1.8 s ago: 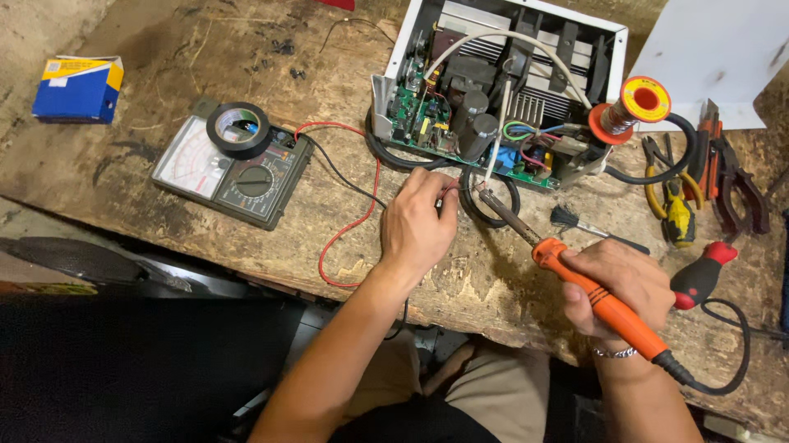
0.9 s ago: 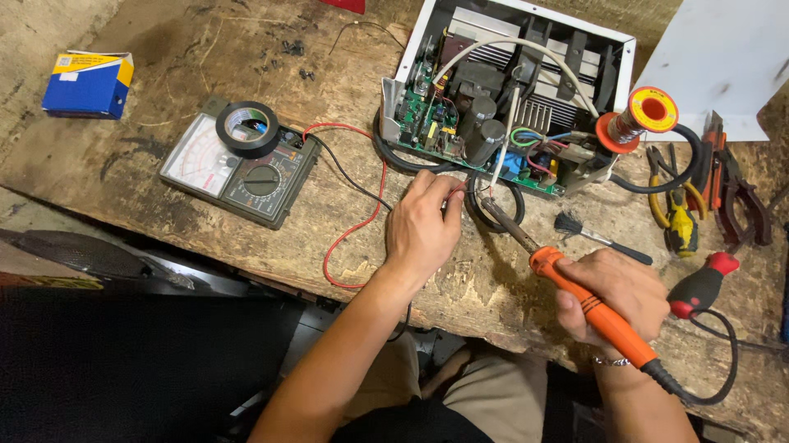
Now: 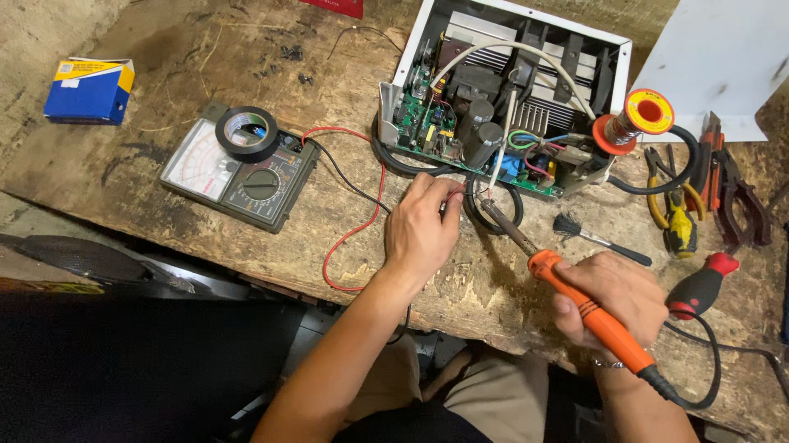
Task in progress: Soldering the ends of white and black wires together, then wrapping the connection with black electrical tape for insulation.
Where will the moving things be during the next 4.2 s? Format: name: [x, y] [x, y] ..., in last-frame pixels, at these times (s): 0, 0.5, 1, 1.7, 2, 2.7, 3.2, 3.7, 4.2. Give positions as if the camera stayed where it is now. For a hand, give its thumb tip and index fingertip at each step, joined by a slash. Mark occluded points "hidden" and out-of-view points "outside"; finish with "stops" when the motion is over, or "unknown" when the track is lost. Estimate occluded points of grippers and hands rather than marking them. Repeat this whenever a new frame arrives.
orange soldering iron: [579, 302] [581, 302] [574, 301] [588, 310] [603, 310] [626, 294] stops
right hand: [560, 295]/[561, 274] [563, 295]/[565, 276] [554, 292]/[554, 273] [570, 301]/[572, 279] [586, 303]/[588, 279] [621, 293]/[610, 265] [627, 291]/[616, 263] [620, 291]/[611, 263] [621, 290]/[611, 262]

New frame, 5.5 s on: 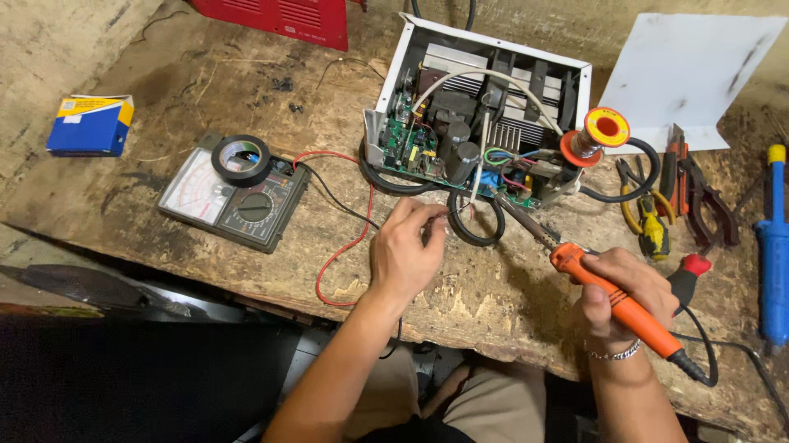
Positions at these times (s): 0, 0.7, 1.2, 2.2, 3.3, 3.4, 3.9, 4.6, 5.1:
orange soldering iron: [604, 288] [609, 288] [611, 289] [628, 288] [755, 297] stops
left hand: [441, 220]/[443, 209] [464, 230]/[453, 230] [464, 230]/[455, 232] [460, 232]/[453, 231] [456, 231]/[452, 230] [456, 232]/[451, 230] [454, 232]/[451, 229] [457, 233]/[453, 233] [460, 233]/[458, 232]
right hand: [597, 285]/[590, 262] [603, 285]/[596, 264] [605, 285]/[599, 265] [625, 287]/[613, 262] [775, 299]/[755, 282] [777, 301]/[757, 280] [777, 303]/[753, 280] [777, 307]/[757, 276] [781, 311]/[752, 287]

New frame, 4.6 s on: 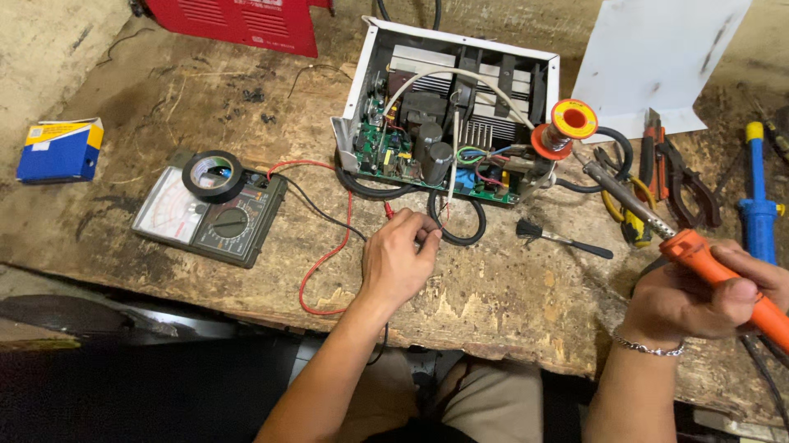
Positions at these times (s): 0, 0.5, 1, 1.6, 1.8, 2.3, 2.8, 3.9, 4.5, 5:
orange soldering iron: [725, 278] [727, 280] [727, 279] [725, 281] [725, 280] [655, 277] [598, 274] [588, 266] [587, 264] [589, 258]
right hand: [751, 289]/[732, 258] [755, 292]/[728, 269] [750, 289]/[727, 263] [755, 293]/[728, 269] [753, 295]/[729, 270] [656, 283]/[643, 260] [590, 275]/[579, 252] [577, 266]/[570, 246] [579, 263]/[570, 243] [583, 254]/[573, 239]

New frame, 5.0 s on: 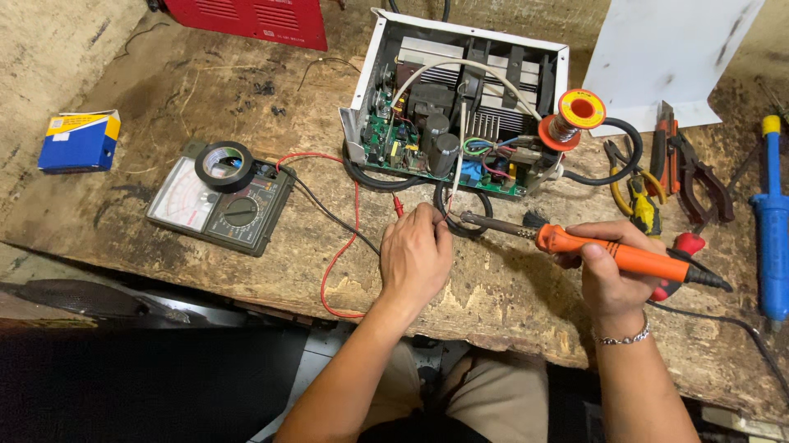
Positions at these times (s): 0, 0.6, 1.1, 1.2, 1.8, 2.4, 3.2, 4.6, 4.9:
thin black wire: [340, 223] [341, 223] [340, 224] [340, 224] [341, 224] [343, 225] [344, 227] [362, 242] [363, 242]
right hand: [588, 245]/[578, 231] [586, 242]/[577, 230] [585, 240]/[576, 229] [587, 242]/[577, 229] [586, 242]/[574, 230] [606, 248]/[594, 233] [599, 244]/[587, 233] [591, 238]/[578, 228] [591, 239]/[579, 230]

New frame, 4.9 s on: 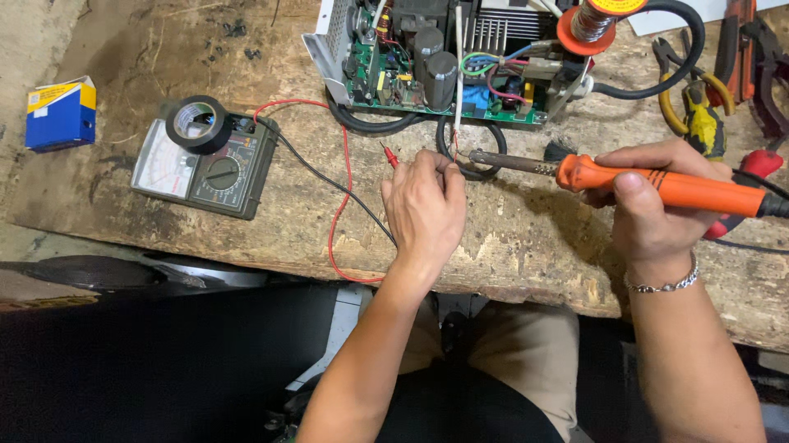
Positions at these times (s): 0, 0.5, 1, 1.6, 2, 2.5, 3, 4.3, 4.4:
orange soldering iron: [635, 182] [637, 183] [639, 186] [648, 188] [663, 190] [753, 177] stops
right hand: [622, 171]/[609, 160] [625, 172]/[611, 159] [627, 175]/[610, 163] [638, 178]/[622, 162] [653, 180]/[639, 162] outside/[748, 161] outside/[740, 160] [778, 162]/[727, 158] [779, 162]/[726, 159]

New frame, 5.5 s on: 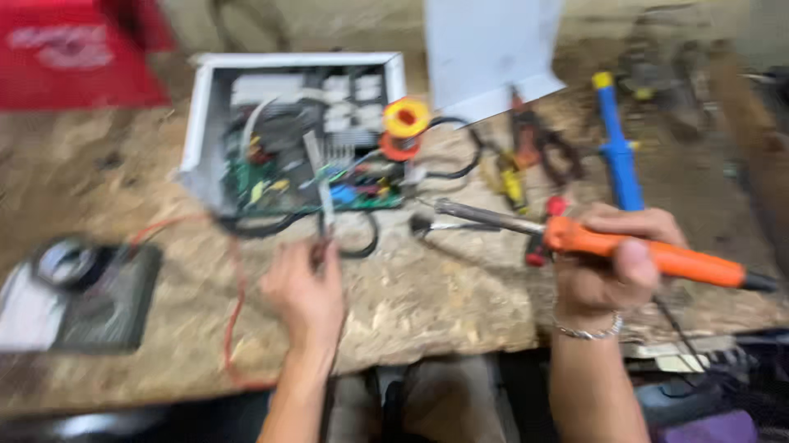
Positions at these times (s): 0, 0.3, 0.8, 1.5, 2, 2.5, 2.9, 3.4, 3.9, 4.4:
orange soldering iron: [610, 247] outside outside hidden hidden hidden hidden hidden hidden [700, 62]
dark red-handled pliers: [555, 148] [555, 148] [555, 148] [556, 143] [491, 194] [377, 277] [370, 278] [374, 275] [434, 268] [485, 224]
red multimeter probe with lead: [234, 308] [243, 285] [242, 275] [224, 305] [223, 322] [215, 322] [210, 325] [211, 324] [209, 325] [212, 335]
thin black wire: [223, 288] [217, 284] [212, 279] [200, 292] [193, 311] [184, 305] [185, 307] [189, 306] [185, 307] [209, 316]
short white wire: [320, 182] [321, 185] [323, 181] [316, 178] [317, 191] [309, 185] [306, 186] [307, 188] [304, 191] [307, 197]
left hand: [333, 246]/[326, 246] [326, 250]/[322, 249] [322, 250]/[317, 246] [319, 251]/[318, 243] [307, 252]/[314, 249] [298, 249]/[310, 252] [299, 249]/[310, 254] [299, 250]/[311, 254] [312, 258]/[328, 257] [347, 329]/[340, 283]
right hand: [637, 237]/[610, 230] outside outside [545, 172]/[569, 155] [485, 232]/[489, 221] [378, 307]/[382, 296] [371, 302]/[374, 290] [375, 299]/[377, 286] [434, 288]/[435, 269] [481, 242]/[499, 220]

